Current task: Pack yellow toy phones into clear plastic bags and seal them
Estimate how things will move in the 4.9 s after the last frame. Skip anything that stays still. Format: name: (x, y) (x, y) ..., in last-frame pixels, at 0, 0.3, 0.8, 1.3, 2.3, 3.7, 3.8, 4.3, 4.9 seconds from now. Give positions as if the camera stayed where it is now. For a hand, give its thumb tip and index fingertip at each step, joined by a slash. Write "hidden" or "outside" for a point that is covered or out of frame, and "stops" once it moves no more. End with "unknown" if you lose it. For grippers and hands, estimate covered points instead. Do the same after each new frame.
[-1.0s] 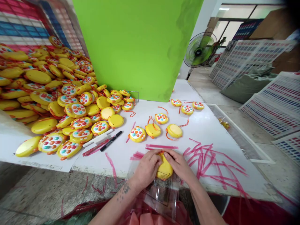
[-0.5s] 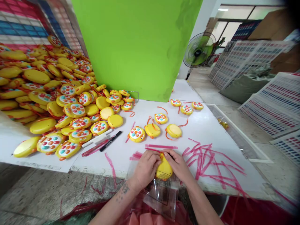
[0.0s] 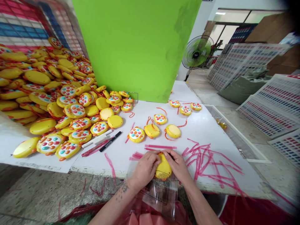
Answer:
yellow toy phone: (163, 167) (163, 166) (163, 166) (161, 183) (163, 176) (162, 178) stops
clear plastic bag: (161, 187) (161, 184) (161, 185) (161, 180) (162, 176) stops
left hand: (158, 161)/(161, 163) (158, 160)/(160, 162) (158, 161)/(160, 162) (157, 160)/(158, 158) (155, 157)/(158, 158) (154, 156)/(157, 156) (154, 155)/(157, 156) (154, 155)/(157, 157) (153, 155)/(157, 154)
right hand: (165, 153)/(161, 152) (174, 152)/(171, 155) (170, 157)/(165, 155) (169, 149)/(166, 143) (172, 152)/(167, 146) (167, 154)/(163, 149) (166, 154)/(162, 150) (166, 154)/(162, 150) (163, 153)/(158, 148)

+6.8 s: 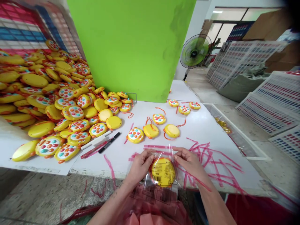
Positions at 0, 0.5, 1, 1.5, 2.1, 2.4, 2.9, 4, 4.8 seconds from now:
yellow toy phone: (163, 172) (166, 170) (166, 170) (167, 171) (159, 174) (160, 175) (159, 176) (156, 175) (154, 176)
clear plastic bag: (162, 170) (166, 170) (165, 170) (166, 171) (160, 174) (161, 175) (160, 175) (159, 175) (155, 174)
pink adhesive backing strip: (202, 183) (207, 184) (207, 185) (206, 185) (209, 191) (210, 192) (207, 193) (200, 197) (193, 196)
left hand: (154, 156)/(156, 152) (153, 156)/(157, 153) (154, 156)/(157, 153) (150, 160)/(155, 163) (147, 157)/(148, 160) (148, 158)/(149, 161) (147, 159)/(149, 161) (150, 153)/(151, 152) (146, 153)/(148, 152)
right hand: (174, 156)/(172, 150) (182, 156)/(179, 149) (181, 156)/(178, 151) (182, 157)/(181, 158) (174, 161)/(175, 171) (176, 159)/(173, 169) (177, 156)/(174, 168) (171, 158)/(174, 170) (161, 162)/(161, 163)

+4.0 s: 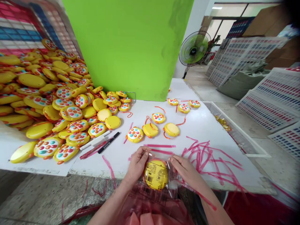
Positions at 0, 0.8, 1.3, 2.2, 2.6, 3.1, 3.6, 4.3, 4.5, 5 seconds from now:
pink adhesive backing strip: (201, 196) (193, 195) (194, 196) (197, 194) (196, 199) (197, 202) hidden hidden hidden hidden
right hand: (171, 157)/(174, 169) (160, 162)/(161, 163) (166, 156)/(164, 164) (163, 159)/(159, 151) (162, 160)/(158, 158) (162, 160)/(161, 159) (168, 160)/(161, 155) (167, 156)/(163, 158) (167, 155)/(163, 157) (165, 155)/(162, 154)

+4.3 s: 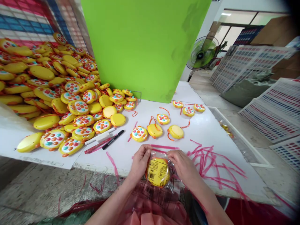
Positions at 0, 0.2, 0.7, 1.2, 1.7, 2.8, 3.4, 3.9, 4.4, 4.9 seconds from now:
yellow toy phone: (158, 172) (160, 171) (159, 170) (159, 170) (165, 170) (163, 166) (164, 169) (162, 171) (161, 170) (245, 102)
clear plastic bag: (160, 171) (161, 171) (160, 170) (160, 170) (165, 170) (164, 165) (164, 168) (163, 170) (163, 170) (250, 102)
pink adhesive backing strip: hidden hidden hidden hidden hidden (199, 192) (211, 188) (214, 188) (208, 186) (244, 177)
stack of clear plastic bags: (155, 187) (155, 187) (155, 187) (155, 187) (155, 187) (155, 187) (155, 187) (155, 187) (155, 187) (156, 179)
left hand: (151, 150)/(152, 150) (151, 150)/(152, 150) (155, 152)/(152, 150) (155, 152)/(154, 151) (164, 165)/(159, 145) (157, 155)/(157, 150) (158, 156)/(157, 157) (158, 155)/(155, 157) (157, 155)/(155, 156) (169, 175)/(168, 167)
right hand: (171, 157)/(168, 158) (172, 156)/(168, 157) (171, 156)/(167, 155) (169, 155)/(166, 156) (170, 153)/(167, 155) (170, 149)/(168, 150) (173, 153)/(168, 148) (176, 157)/(177, 160) (169, 151)/(171, 160) (240, 138)/(231, 130)

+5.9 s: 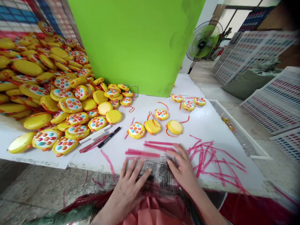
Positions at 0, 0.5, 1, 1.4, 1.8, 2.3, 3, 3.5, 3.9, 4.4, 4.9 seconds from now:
stack of clear plastic bags: (152, 173) (153, 172) (161, 168) (162, 168) (165, 169) (169, 171) (169, 171) (164, 175) (164, 172) (163, 174) (160, 176)
yellow toy phone: (175, 128) (175, 128) (175, 128) (175, 128) (175, 128) (175, 128) (175, 128) (175, 128) (175, 128) (175, 128) (175, 134)
left hand: (144, 191)/(152, 170) (139, 190)/(150, 176) (147, 177)/(158, 166) (162, 184)/(159, 157) (167, 192)/(165, 164) (160, 184)/(164, 161) (161, 186)/(167, 164) (162, 186)/(167, 166) (163, 186)/(167, 166) (159, 188)/(161, 168) (161, 156)/(159, 151)
right hand: (170, 160)/(167, 152) (174, 159)/(170, 153) (178, 158)/(175, 154) (178, 159)/(175, 154) (178, 159)/(174, 156) (179, 159)/(175, 156) (180, 159)/(176, 157) (177, 161)/(174, 156) (177, 160)/(174, 156) (188, 139)/(184, 133) (172, 134)/(177, 124)

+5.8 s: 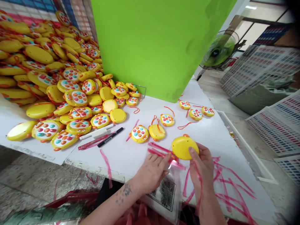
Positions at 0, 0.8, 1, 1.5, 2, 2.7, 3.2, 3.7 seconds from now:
yellow toy phone: (185, 148) (164, 171) (164, 171) (163, 185) (167, 184) (167, 188) (164, 181) (164, 181)
clear plastic bag: (164, 185) (163, 186) (162, 184) (165, 181) (167, 180) (167, 186) (165, 178) (164, 177)
pink adhesive backing strip: hidden hidden (170, 159) (169, 158) (170, 159) (161, 155) (221, 170) hidden
left hand: (168, 172)/(171, 154) (165, 166)/(165, 165) (164, 165)/(164, 164) (164, 162)/(164, 155) (162, 164)/(160, 163) (165, 167)/(169, 168) (157, 159)/(158, 161) (157, 163)/(158, 165)
right hand: (191, 148)/(195, 144) (174, 158)/(169, 156) (182, 158)/(178, 158) (181, 160)/(178, 152) (188, 162)/(186, 152) (167, 163)/(159, 151) (212, 151)/(210, 148) (179, 159)/(176, 155)

